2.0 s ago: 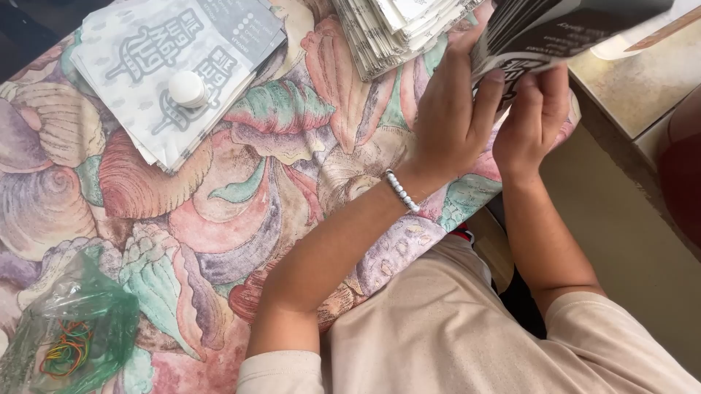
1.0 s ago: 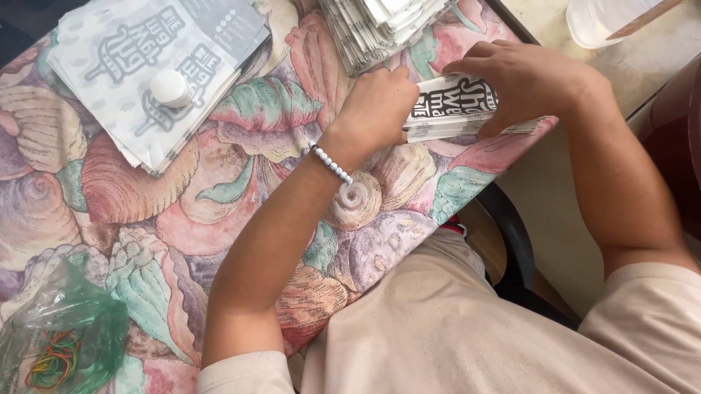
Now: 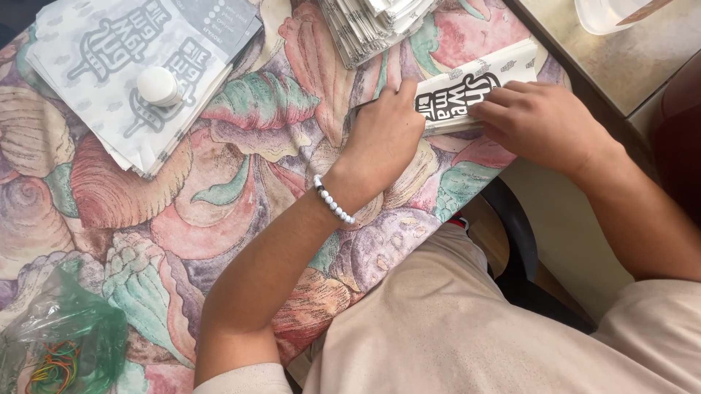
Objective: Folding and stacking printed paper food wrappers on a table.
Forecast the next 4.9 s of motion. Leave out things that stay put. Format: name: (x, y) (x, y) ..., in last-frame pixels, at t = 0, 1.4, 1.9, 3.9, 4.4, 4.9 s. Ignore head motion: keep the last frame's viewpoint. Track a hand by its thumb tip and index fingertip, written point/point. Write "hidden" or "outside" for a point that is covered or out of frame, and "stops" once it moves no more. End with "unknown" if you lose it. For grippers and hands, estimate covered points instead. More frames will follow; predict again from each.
small bunch of folded printed wrappers: hidden hidden hidden outside outside (469, 43)
left hand: (405, 126)/(404, 133) (405, 129)/(400, 140) (408, 159)/(428, 127) outside outside (456, 128)/(366, 13)
right hand: (483, 118)/(485, 121) (483, 125)/(469, 76) (471, 151)/(452, 131) unknown

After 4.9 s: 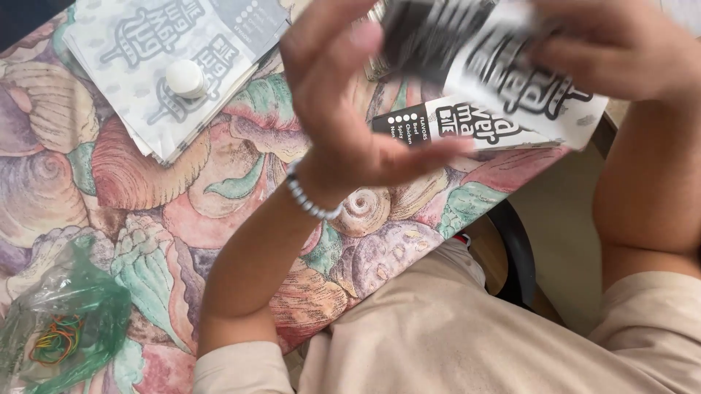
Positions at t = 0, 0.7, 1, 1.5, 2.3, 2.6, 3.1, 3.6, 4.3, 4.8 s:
stack of folded printed wrappers: (471, 125) (477, 136) (505, 76) (518, 48) (531, 19) (548, 8) (496, 111) (477, 106) (477, 106) (483, 105)
small bunch of folded printed wrappers: (493, 60) (466, 120) hidden hidden hidden hidden hidden hidden hidden hidden
left hand: (474, 143)/(399, 24) (416, 148)/(425, 115) (516, 136)/(489, 21) (523, 82)/(480, 44) (482, 105)/(468, 68) (471, 110)/(472, 73) (477, 162)/(464, 121) (436, 105)/(453, 84) (431, 86)/(441, 88) (429, 80)/(441, 89)
right hand: (521, 68)/(485, 49) (464, 119)/(455, 112) (525, 67)/(512, 37) (514, 85)/(526, 41) (507, 88)/(516, 51) (516, 81)/(520, 60) (509, 94)/(489, 83) (482, 151)/(478, 60) (492, 148)/(492, 69) (501, 150)/(498, 58)

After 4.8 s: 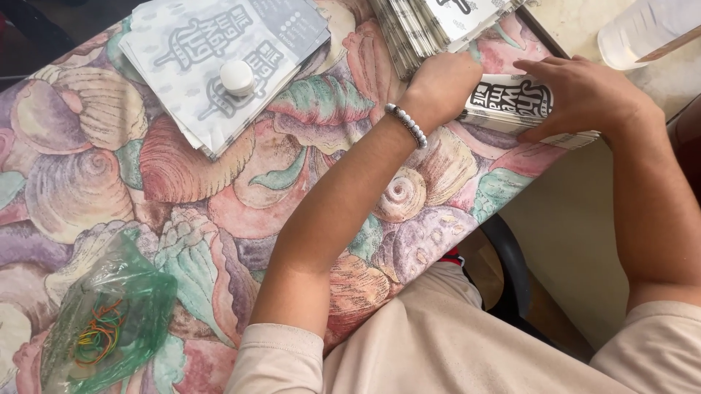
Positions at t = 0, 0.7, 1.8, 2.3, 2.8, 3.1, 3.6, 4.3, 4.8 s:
left hand: (452, 85)/(463, 92) (456, 121)/(453, 109) (467, 109)/(462, 113) (459, 91)/(470, 96) (459, 118)/(458, 124) (469, 99)/(493, 84) (465, 103)/(485, 82) (469, 125)/(484, 86) (436, 118)/(445, 60)
right hand: (525, 142)/(516, 62) (521, 119)/(494, 117) (550, 139)/(525, 132) (515, 137)/(523, 49) (534, 127)/(522, 113) (545, 133)/(505, 130) (520, 139)/(517, 57) (521, 144)/(513, 80) (524, 140)/(516, 55)

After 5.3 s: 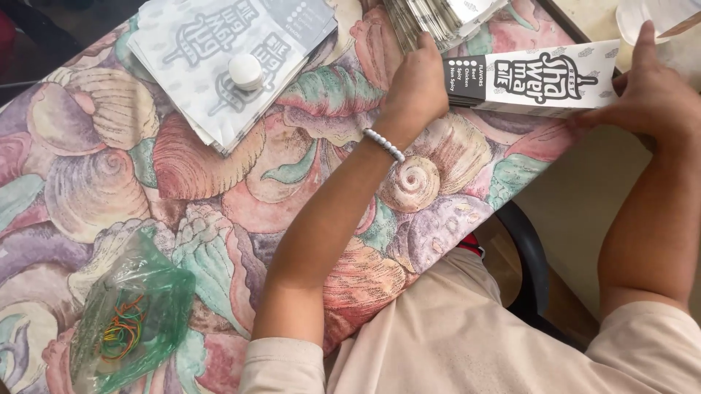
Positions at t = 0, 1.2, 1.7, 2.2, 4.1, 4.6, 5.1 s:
small white jar: (246, 71) (246, 71) (273, 43) hidden hidden hidden hidden
unfolded printed wrapper sheets: (233, 49) (233, 49) (233, 49) (247, 78) (222, 96) (252, 125) (287, 94)
left hand: (430, 100)/(430, 55) (251, 126)/(211, 97) (239, 141)/(212, 120) (218, 132)/(208, 117) (178, 104)/(167, 116) (192, 155)/(186, 157) (199, 145)/(197, 127)
right hand: (577, 124)/(653, 19) (279, 73)/(251, 63) (258, 57)/(245, 53) unknown

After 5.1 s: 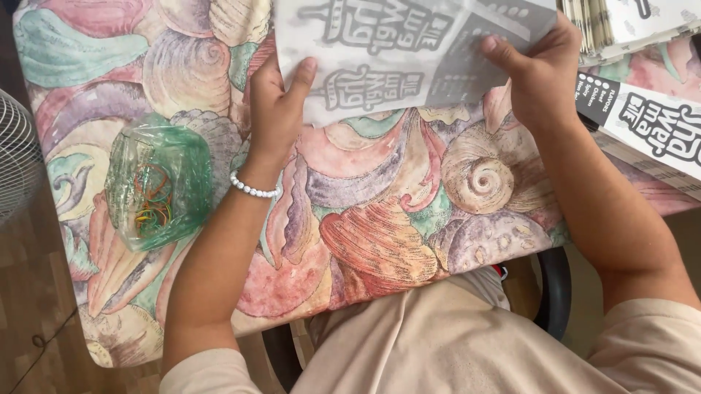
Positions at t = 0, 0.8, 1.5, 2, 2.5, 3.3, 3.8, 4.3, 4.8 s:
unfolded printed wrapper sheets: (400, 49) (400, 43) (405, 24) (404, 27) (406, 30) (403, 35) (402, 32) (400, 35) (428, 109)
left hand: (315, 59)/(316, 42) (319, 49)/(318, 27) (318, 39)/(309, 16) (317, 34)/(315, 15) (315, 36)/(320, 27) (310, 42)/(315, 25) (316, 45)/(323, 34) (320, 49)/(327, 36) (333, 142)/(341, 126)
right hand: (479, 43)/(498, 26) (486, 36)/(521, 13) (482, 38)/(516, 2) (482, 36)/(512, 5) (485, 35)/(513, 7) (483, 39)/(495, 26) (482, 41)/(493, 42) unknown

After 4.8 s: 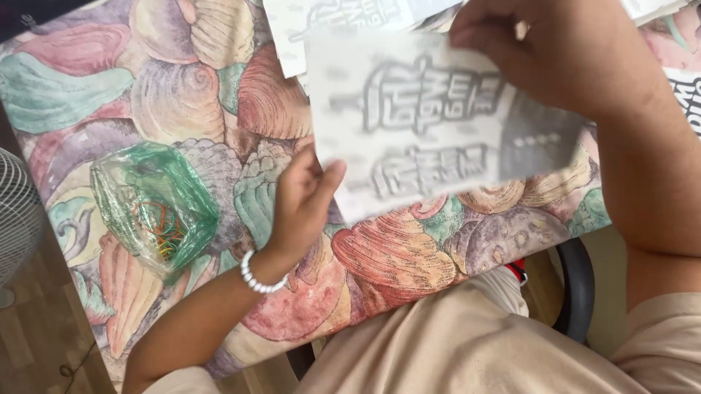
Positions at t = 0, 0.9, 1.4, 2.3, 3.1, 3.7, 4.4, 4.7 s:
unfolded printed wrapper sheets: (438, 123) (411, 172) (412, 174) (414, 180) (430, 170) stops
left hand: (342, 167)/(346, 146) (337, 115)/(340, 113) (341, 117)/(331, 119) (322, 132)/(328, 121) (342, 147)/(357, 118) (345, 144)/(378, 117) (360, 145)/(384, 113) (361, 144)/(387, 110)
right hand: (470, 32)/(464, 38) (396, 107)/(398, 107) (410, 123)/(391, 113) (406, 109)/(354, 117) (471, 90)/(439, 99) (472, 104)/(429, 106) (476, 112)/(465, 111) (523, 103)/(515, 106)

